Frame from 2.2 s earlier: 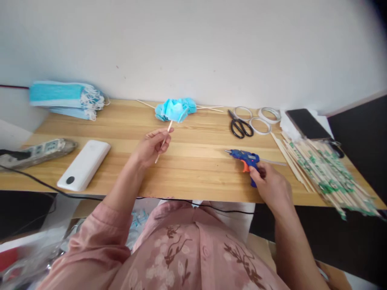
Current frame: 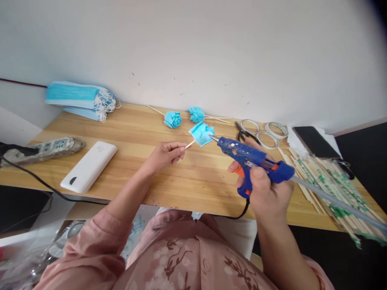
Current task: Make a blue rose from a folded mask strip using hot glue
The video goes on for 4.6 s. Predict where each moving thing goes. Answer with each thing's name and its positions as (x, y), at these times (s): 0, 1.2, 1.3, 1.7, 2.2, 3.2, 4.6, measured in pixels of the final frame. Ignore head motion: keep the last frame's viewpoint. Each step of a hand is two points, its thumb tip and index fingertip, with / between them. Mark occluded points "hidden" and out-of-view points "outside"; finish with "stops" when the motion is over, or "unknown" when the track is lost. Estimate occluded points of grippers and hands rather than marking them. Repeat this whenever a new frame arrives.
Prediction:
large blue rose on a stick: (201, 134) (196, 126) (196, 126) (195, 128) (198, 131) (208, 138) (203, 133)
blue hot glue gun: (251, 159) (252, 161) (247, 164) (258, 170) stops
left hand: (189, 150)/(188, 152) (187, 145)/(186, 145) (188, 145)/(185, 145) (188, 145)/(184, 144) unknown
right hand: (250, 162)/(240, 148) (265, 155)/(238, 167) (258, 154)/(235, 171) (257, 153)/(268, 164) (207, 163)/(248, 117) (200, 155)/(240, 111) (219, 150)/(251, 114)

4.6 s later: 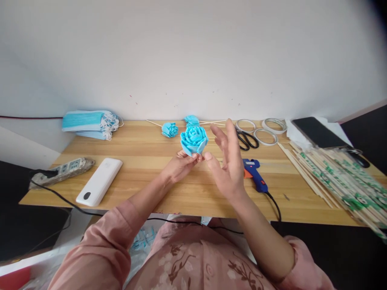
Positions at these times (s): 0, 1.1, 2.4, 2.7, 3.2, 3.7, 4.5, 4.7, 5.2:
large blue rose on a stick: (194, 140) (194, 132) (197, 132) (197, 132) (196, 135) (201, 146) (204, 148) (199, 143) (184, 123)
left hand: (200, 155)/(197, 157) (197, 150)/(197, 153) (198, 150)/(199, 153) (199, 152)/(197, 156) (198, 152)/(198, 156) (199, 155)/(197, 157) (198, 153)/(197, 157) (195, 150)/(196, 152) (189, 140)/(193, 144)
right hand: (207, 154)/(228, 119) (207, 161)/(210, 138) (210, 158)/(209, 134) (204, 157)/(198, 138) (214, 157)/(212, 133) (235, 152)/(225, 136) (199, 160)/(221, 120) (210, 158)/(230, 114) (194, 155)/(191, 161)

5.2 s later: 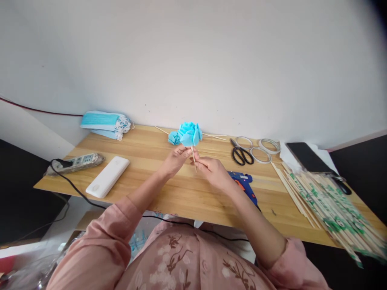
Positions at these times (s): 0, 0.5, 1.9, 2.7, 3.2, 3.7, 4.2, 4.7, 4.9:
large blue rose on a stick: (190, 135) (199, 151) (198, 142) (191, 130) (194, 126) (194, 149) (209, 116) (200, 126) (200, 128)
left hand: (194, 150)/(195, 154) (200, 152)/(202, 150) (200, 160)/(191, 157) (191, 148)/(189, 154) (192, 150)/(193, 154) (196, 156)/(195, 153) (184, 145)/(184, 141) (172, 142)/(172, 140) (172, 142)/(171, 140)
right hand: (195, 163)/(192, 168) (198, 149)/(196, 153) (188, 163)/(190, 164) (188, 160)/(185, 160) (188, 160)/(189, 162) (195, 156)/(194, 158) (223, 126)/(220, 127) (220, 131)/(217, 132) (219, 131)/(217, 133)

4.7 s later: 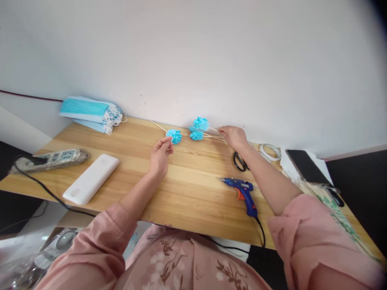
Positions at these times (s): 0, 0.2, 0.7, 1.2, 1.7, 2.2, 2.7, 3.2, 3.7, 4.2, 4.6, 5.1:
large blue rose on a stick: (201, 124) (200, 126) (199, 127) (202, 122) (196, 133) (201, 134) (200, 127) stops
left hand: (170, 142)/(170, 140) (169, 142)/(169, 139) (165, 140)/(164, 138) (159, 138)/(160, 135) (159, 132)/(164, 130) (167, 133)/(168, 136) (166, 133)/(168, 136) (166, 132)/(170, 133) (166, 132)/(170, 133) (166, 132)/(170, 133) (166, 131)/(169, 130) (164, 131)/(168, 129)
right hand: (222, 131)/(218, 133) (221, 132)/(218, 133) (221, 134)/(216, 135) (219, 131)/(216, 131) (215, 133)/(211, 134) (219, 135)/(215, 136) (222, 134)/(217, 135) (218, 135)/(215, 136) (216, 135)/(212, 135) (217, 136)/(213, 137) (220, 135)/(215, 132) (216, 138)/(214, 138)

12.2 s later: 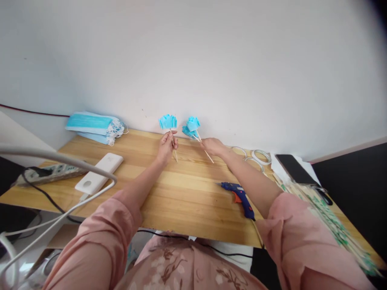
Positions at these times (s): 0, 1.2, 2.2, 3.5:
large blue rose on a stick: (193, 124) (193, 113) (191, 154) (189, 126)
small blue rose on a stick: (187, 131) (181, 151) stops
left hand: (172, 131)/(175, 133) (191, 135)/(192, 134) unknown
right hand: (199, 143)/(202, 147) (188, 144)/(188, 154) (191, 149)/(185, 147) (186, 155)/(182, 158)

